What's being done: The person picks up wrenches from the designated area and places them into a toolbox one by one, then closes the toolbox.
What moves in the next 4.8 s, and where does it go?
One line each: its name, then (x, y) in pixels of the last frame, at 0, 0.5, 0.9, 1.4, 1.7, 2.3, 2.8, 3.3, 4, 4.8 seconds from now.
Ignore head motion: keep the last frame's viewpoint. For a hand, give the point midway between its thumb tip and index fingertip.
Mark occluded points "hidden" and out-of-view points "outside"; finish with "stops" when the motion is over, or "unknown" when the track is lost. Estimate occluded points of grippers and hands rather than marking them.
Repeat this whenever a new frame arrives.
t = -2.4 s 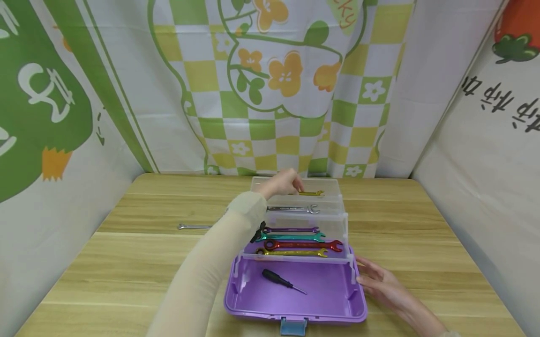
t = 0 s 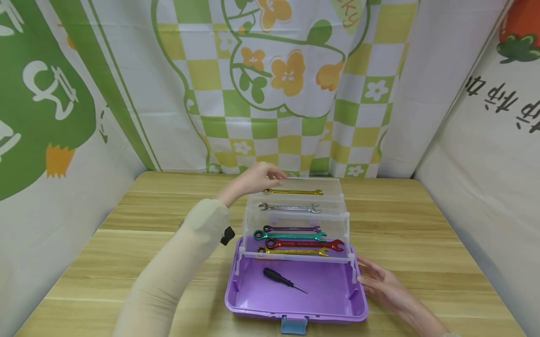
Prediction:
left hand: (277, 180) (252, 182) (231, 187) (214, 198) (206, 205) (197, 218) (195, 224) stops

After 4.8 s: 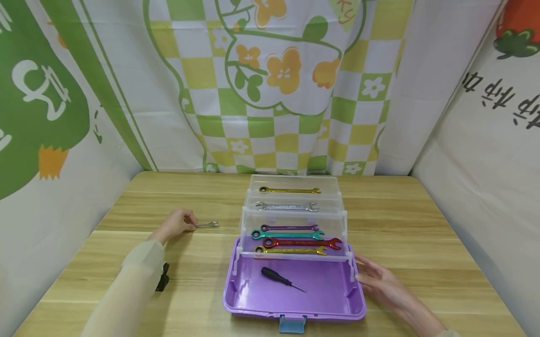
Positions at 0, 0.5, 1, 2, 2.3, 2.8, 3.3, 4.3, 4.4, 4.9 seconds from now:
small silver open-end wrench: (200, 226) (200, 215) (202, 205) (235, 180) (251, 174) (265, 173) (278, 175) (291, 180) stops
left hand: (191, 225) (191, 217) (193, 208) (225, 181) (239, 176) (254, 174) (266, 176) (280, 181) stops

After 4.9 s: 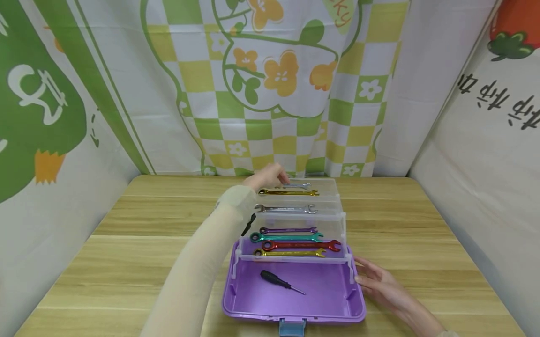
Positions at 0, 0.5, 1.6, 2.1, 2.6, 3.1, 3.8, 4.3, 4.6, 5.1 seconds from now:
left hand: (278, 186) (278, 186) (277, 182) (265, 181) (240, 190) (228, 205) (234, 217) (235, 218) (234, 216) (233, 210)
right hand: (344, 265) (345, 265) (347, 259) (351, 234) (340, 216) (334, 212) (331, 218) (331, 218) (332, 215) (337, 210)

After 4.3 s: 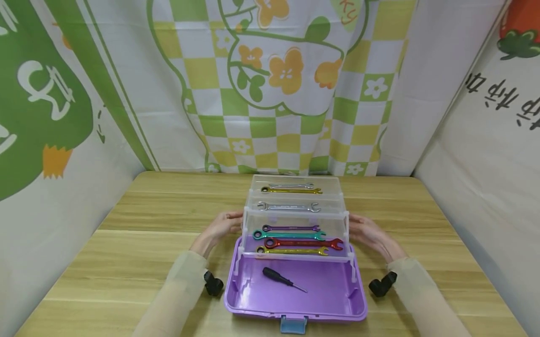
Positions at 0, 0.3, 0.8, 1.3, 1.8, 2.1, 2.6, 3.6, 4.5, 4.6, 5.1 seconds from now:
purple toolbox with clear lid: (296, 253) (296, 252) (297, 251) (297, 250) (297, 252) (297, 257) (297, 265) (297, 269) stops
left hand: (238, 215) (237, 213) (236, 207) (233, 210) (226, 213) (222, 214) (222, 229) (222, 261) stops
right hand: (334, 217) (335, 214) (341, 209) (345, 212) (356, 216) (360, 222) (360, 238) (357, 270) (356, 278) (356, 273) (338, 270)

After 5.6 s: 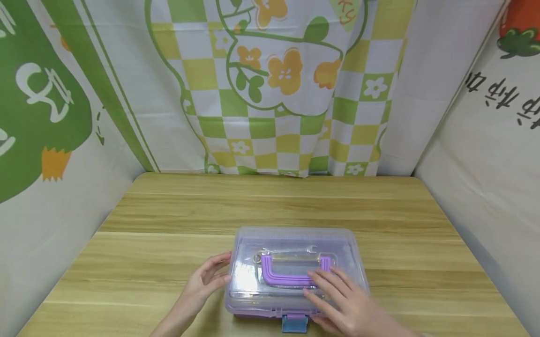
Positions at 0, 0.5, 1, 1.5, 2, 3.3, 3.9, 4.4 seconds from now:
right hand: (299, 300) (284, 331) (277, 333) (280, 332) (297, 333) (289, 307) (291, 311) (294, 315)

